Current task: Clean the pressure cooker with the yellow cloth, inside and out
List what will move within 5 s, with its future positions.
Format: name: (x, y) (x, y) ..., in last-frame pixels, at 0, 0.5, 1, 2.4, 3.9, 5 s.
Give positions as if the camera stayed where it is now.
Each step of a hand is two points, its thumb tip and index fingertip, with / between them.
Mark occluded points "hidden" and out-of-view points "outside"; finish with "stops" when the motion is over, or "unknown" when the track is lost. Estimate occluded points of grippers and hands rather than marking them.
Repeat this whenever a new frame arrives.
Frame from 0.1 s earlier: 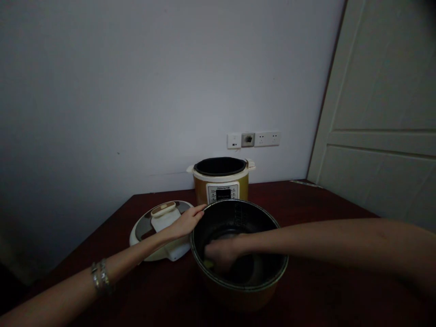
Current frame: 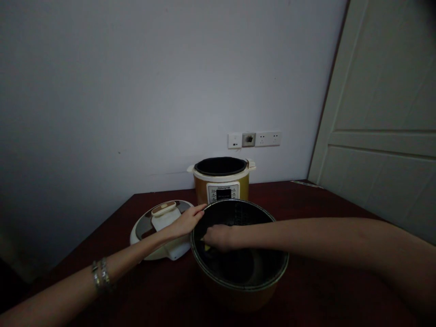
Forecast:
yellow and black cloth: hidden (242, 266) hidden (316, 235) (312, 275) (306, 214)
golden inner pot: (240, 254) (239, 253) (238, 254) (255, 284) (257, 292) (250, 284)
left hand: (207, 212)/(215, 209) (208, 212)/(214, 210) (208, 213)/(214, 210) (235, 230)/(231, 242) (244, 265)/(231, 280) (185, 262)/(182, 277)

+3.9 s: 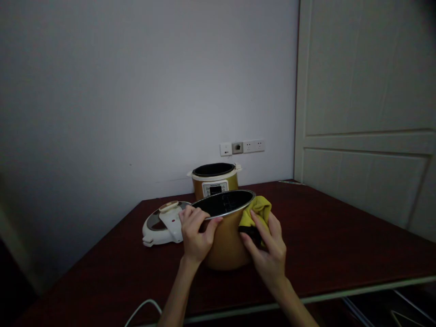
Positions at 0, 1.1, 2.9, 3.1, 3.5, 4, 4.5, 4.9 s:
yellow and black cloth: (255, 218) (255, 187) hidden hidden hidden (276, 174) (258, 175) (223, 215)
golden inner pot: (224, 229) (218, 221) (225, 222) (226, 224) (227, 220) (227, 216) (233, 214) (246, 200)
left hand: (217, 215)/(211, 225) (183, 207)/(182, 220) (180, 206)/(183, 215) (176, 205)/(181, 216) unknown
right hand: (246, 233)/(252, 213) (252, 193)/(249, 190) (254, 191)/(249, 196) unknown

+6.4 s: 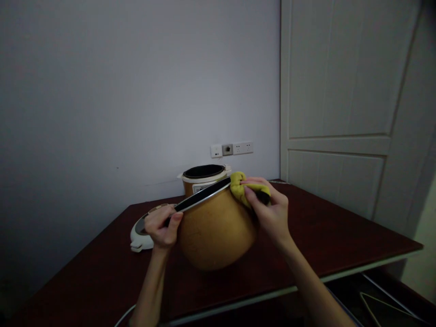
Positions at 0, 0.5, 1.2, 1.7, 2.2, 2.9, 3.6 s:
yellow and black cloth: (247, 189) (252, 185) (259, 179) (222, 224) (249, 184) (272, 199) (261, 178)
golden inner pot: (217, 224) (218, 225) (222, 225) (223, 211) (212, 225) (219, 230) (217, 223)

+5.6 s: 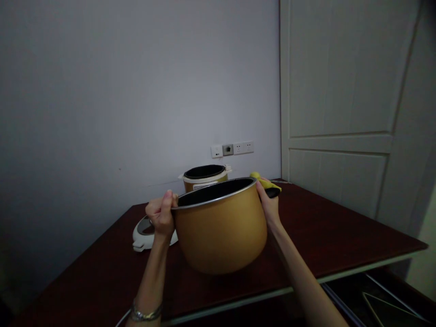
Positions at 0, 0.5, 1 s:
yellow and black cloth: (266, 184) (270, 173) (243, 184)
golden inner pot: (220, 226) (219, 217) (222, 219)
left hand: (171, 191)/(170, 215) (166, 183)/(175, 199) (190, 188)/(185, 214)
right hand: (258, 183)/(258, 179) (259, 171)/(253, 174) (228, 189)/(231, 181)

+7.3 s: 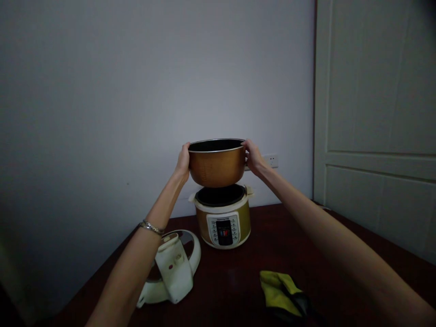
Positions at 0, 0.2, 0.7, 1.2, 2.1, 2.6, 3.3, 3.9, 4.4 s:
golden inner pot: (217, 163) (217, 168) (218, 178) (218, 184) (219, 190) (221, 190) (216, 195) stops
left hand: (188, 141)/(197, 146) (192, 150)/(198, 151) (198, 166)/(201, 166) (199, 173)/(201, 174) (200, 189)/(196, 186) (202, 197)/(197, 196) (201, 191)/(194, 200) (163, 209)/(159, 213) (125, 252)/(125, 259)
right hand: (242, 141)/(242, 148) (239, 150)/(240, 155) (240, 165)/(242, 165) (239, 171)/(241, 171) (241, 186)/(238, 185) (239, 191)/(240, 188) (235, 183)/(238, 182) (173, 241)/(175, 237) (151, 261)/(162, 241)

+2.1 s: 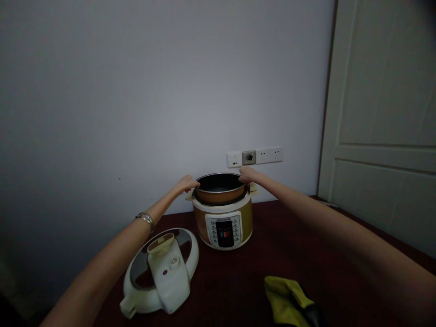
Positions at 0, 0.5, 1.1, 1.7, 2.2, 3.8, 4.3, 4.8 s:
white pressure cooker lid: (162, 271) (162, 271) (162, 271) (162, 271) (163, 273) (149, 194) (222, 172) (219, 181)
left hand: (197, 185)/(193, 183) (199, 195)/(194, 194) (199, 187)/(192, 198) (157, 207)/(153, 211) (116, 253)/(116, 260) unknown
right hand: (243, 183)/(240, 181) (240, 188)/(242, 184) (237, 179)/(239, 178) (167, 245)/(169, 240) (142, 266)/(155, 243) (133, 164)/(144, 159) (208, 157)/(212, 154) (204, 168)/(212, 167)

